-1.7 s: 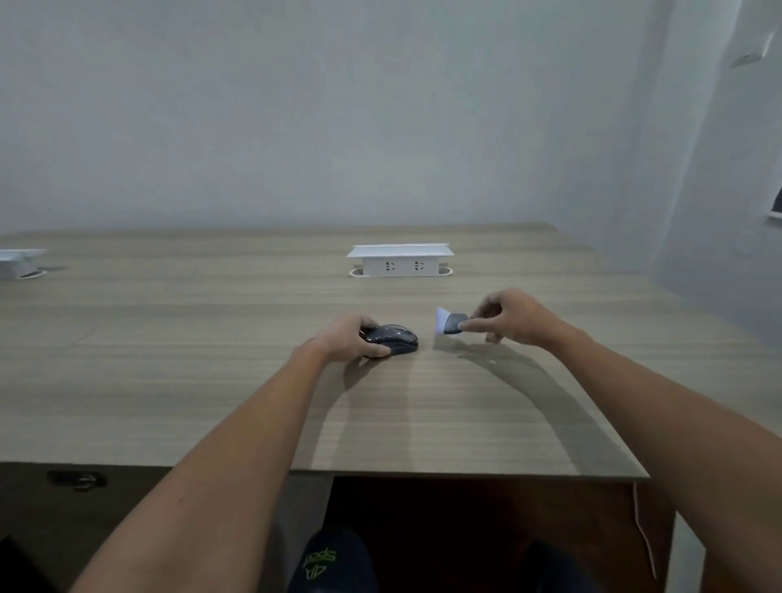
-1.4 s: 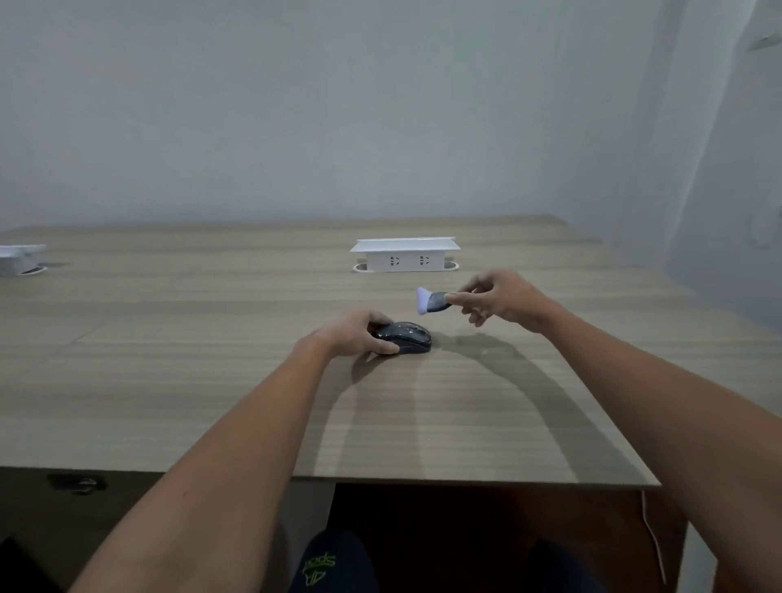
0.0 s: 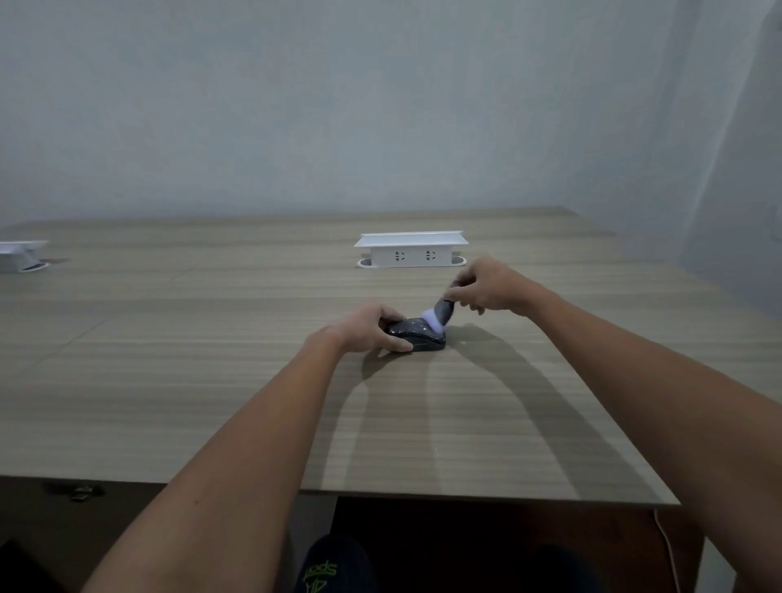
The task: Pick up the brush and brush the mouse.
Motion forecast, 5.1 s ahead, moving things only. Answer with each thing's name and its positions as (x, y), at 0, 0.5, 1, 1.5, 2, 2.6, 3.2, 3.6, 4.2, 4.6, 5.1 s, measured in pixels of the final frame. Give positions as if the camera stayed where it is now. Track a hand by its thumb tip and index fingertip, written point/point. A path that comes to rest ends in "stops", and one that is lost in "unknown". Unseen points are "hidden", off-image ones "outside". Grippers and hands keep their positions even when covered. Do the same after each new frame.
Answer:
dark-handled brush with lavender bristles: (444, 309) (442, 305) (461, 313) (458, 314) (451, 315) (457, 316) (466, 314) (443, 303) (439, 303) (459, 306) (454, 308)

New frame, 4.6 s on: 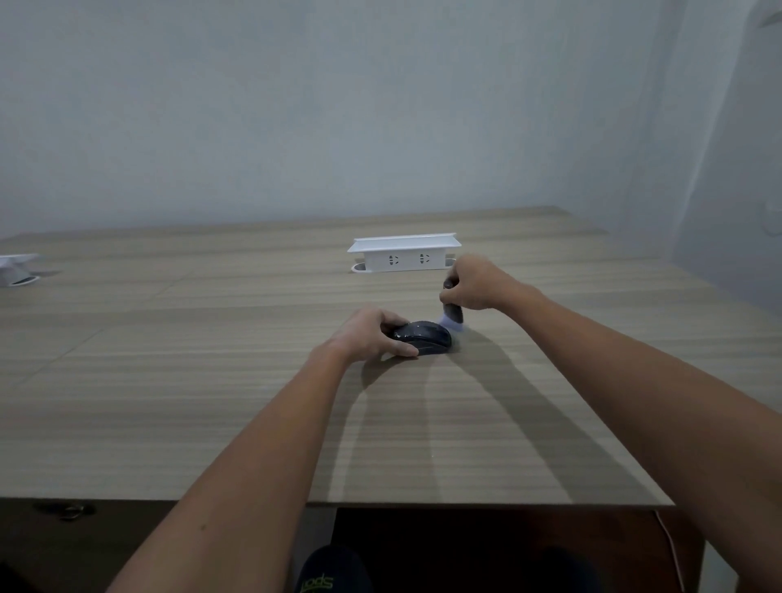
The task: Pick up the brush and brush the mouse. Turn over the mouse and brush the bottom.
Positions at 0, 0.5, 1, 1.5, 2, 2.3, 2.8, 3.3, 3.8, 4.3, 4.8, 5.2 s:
dark-handled brush with lavender bristles: (453, 309) (448, 312) (441, 313) (436, 309) (438, 306) (438, 306) (452, 303) (459, 309) (457, 317) (461, 321) stops
left hand: (416, 354)/(415, 336) (420, 353)/(414, 336) (427, 352)/(413, 339) (429, 351)/(411, 340) (430, 350)/(412, 337) (430, 351)/(413, 337) (428, 351)/(413, 336) (428, 352)/(414, 336) (418, 319)/(415, 323) stops
right hand: (445, 295)/(458, 305) (450, 298)/(460, 306) (445, 301)/(455, 311) (442, 297)/(446, 306) (440, 294)/(443, 302) (440, 295)/(441, 303) (451, 292)/(457, 303) (457, 298)/(461, 305) (464, 307)/(468, 313) stops

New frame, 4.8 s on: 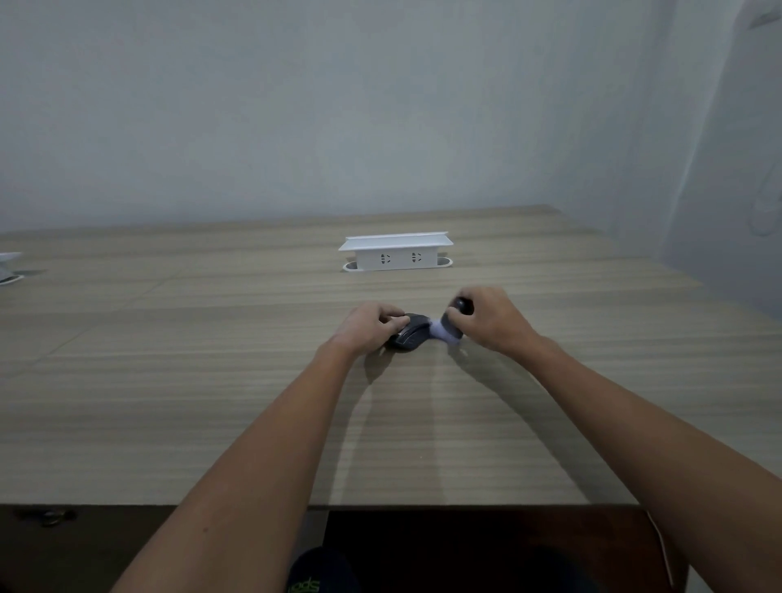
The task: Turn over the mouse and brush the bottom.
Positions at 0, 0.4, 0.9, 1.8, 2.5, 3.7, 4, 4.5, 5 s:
dark-handled brush with lavender bristles: (452, 323) (452, 321) (438, 328) (437, 332) (439, 329) (437, 307) (442, 304) (455, 313) (447, 315)
left hand: (404, 320)/(407, 320) (405, 319)/(409, 321) (405, 320)/(407, 319) (406, 320)/(406, 320) (408, 318)/(408, 318) (394, 346)/(395, 316) (404, 351)/(412, 315) stops
right hand: (452, 311)/(451, 316) (452, 306)/(454, 313) (440, 313)/(442, 320) (442, 316)/(441, 321) (440, 310)/(444, 321) (441, 294)/(445, 304) (450, 290)/(453, 301) (455, 296)/(457, 303) (448, 300)/(452, 308)

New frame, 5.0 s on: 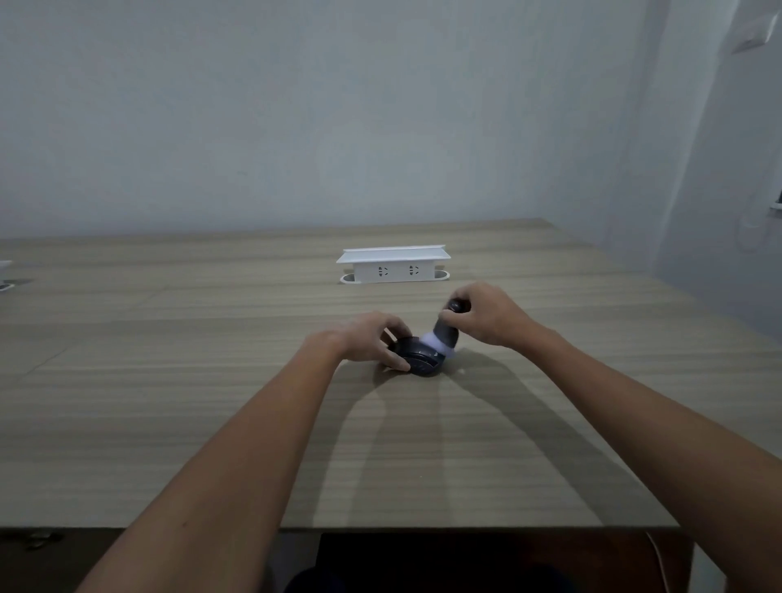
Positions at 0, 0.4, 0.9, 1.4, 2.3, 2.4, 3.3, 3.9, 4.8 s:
dark-handled brush with lavender bristles: (446, 330) (458, 326) (434, 334) (447, 327) (454, 317) (453, 331) (440, 349) (437, 344) (460, 330)
left hand: (407, 367)/(408, 337) (409, 370)/(406, 341) (414, 368)/(403, 341) (418, 371)/(403, 342) (419, 340)/(408, 326) (411, 331)/(414, 323) (412, 334)/(421, 329) stops
right hand: (447, 315)/(451, 323) (452, 311)/(457, 320) (433, 316)/(447, 324) (447, 315)/(450, 324) (456, 307)/(459, 317) (457, 317)/(459, 326) (439, 333)/(440, 338) (437, 328)/(439, 335) (458, 316)/(461, 320)

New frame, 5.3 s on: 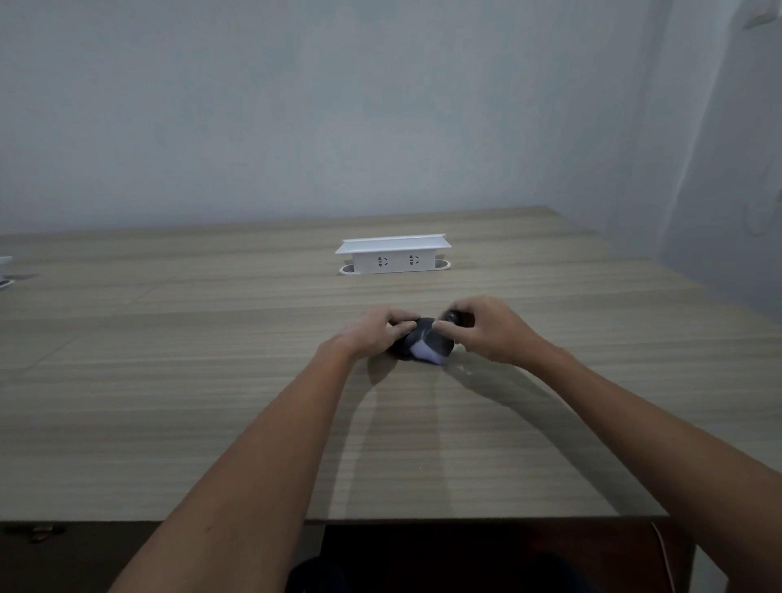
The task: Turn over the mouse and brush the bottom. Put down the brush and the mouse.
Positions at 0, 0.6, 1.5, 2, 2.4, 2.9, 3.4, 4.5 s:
black computer mouse: (409, 341) (414, 340) (429, 349) (428, 349) (418, 346) (418, 346) (420, 344) (388, 340)
dark-handled brush with lavender bristles: (441, 339) (459, 321) (468, 322) (465, 325) (457, 335) (462, 321) (458, 323) (469, 330)
left hand: (411, 325)/(418, 318) (411, 325)/(419, 319) (412, 357)/(431, 324) (407, 346)/(401, 331) (415, 333)/(408, 331) (414, 331)/(418, 325) (412, 329)/(417, 321) (389, 336)/(383, 332)
right hand: (439, 322)/(442, 328) (458, 307)/(460, 314) (476, 307)/(481, 318) (471, 310)/(471, 323) (458, 316)/(464, 328) (462, 306)/(462, 311) (463, 309)/(462, 315) (474, 343)/(463, 325)

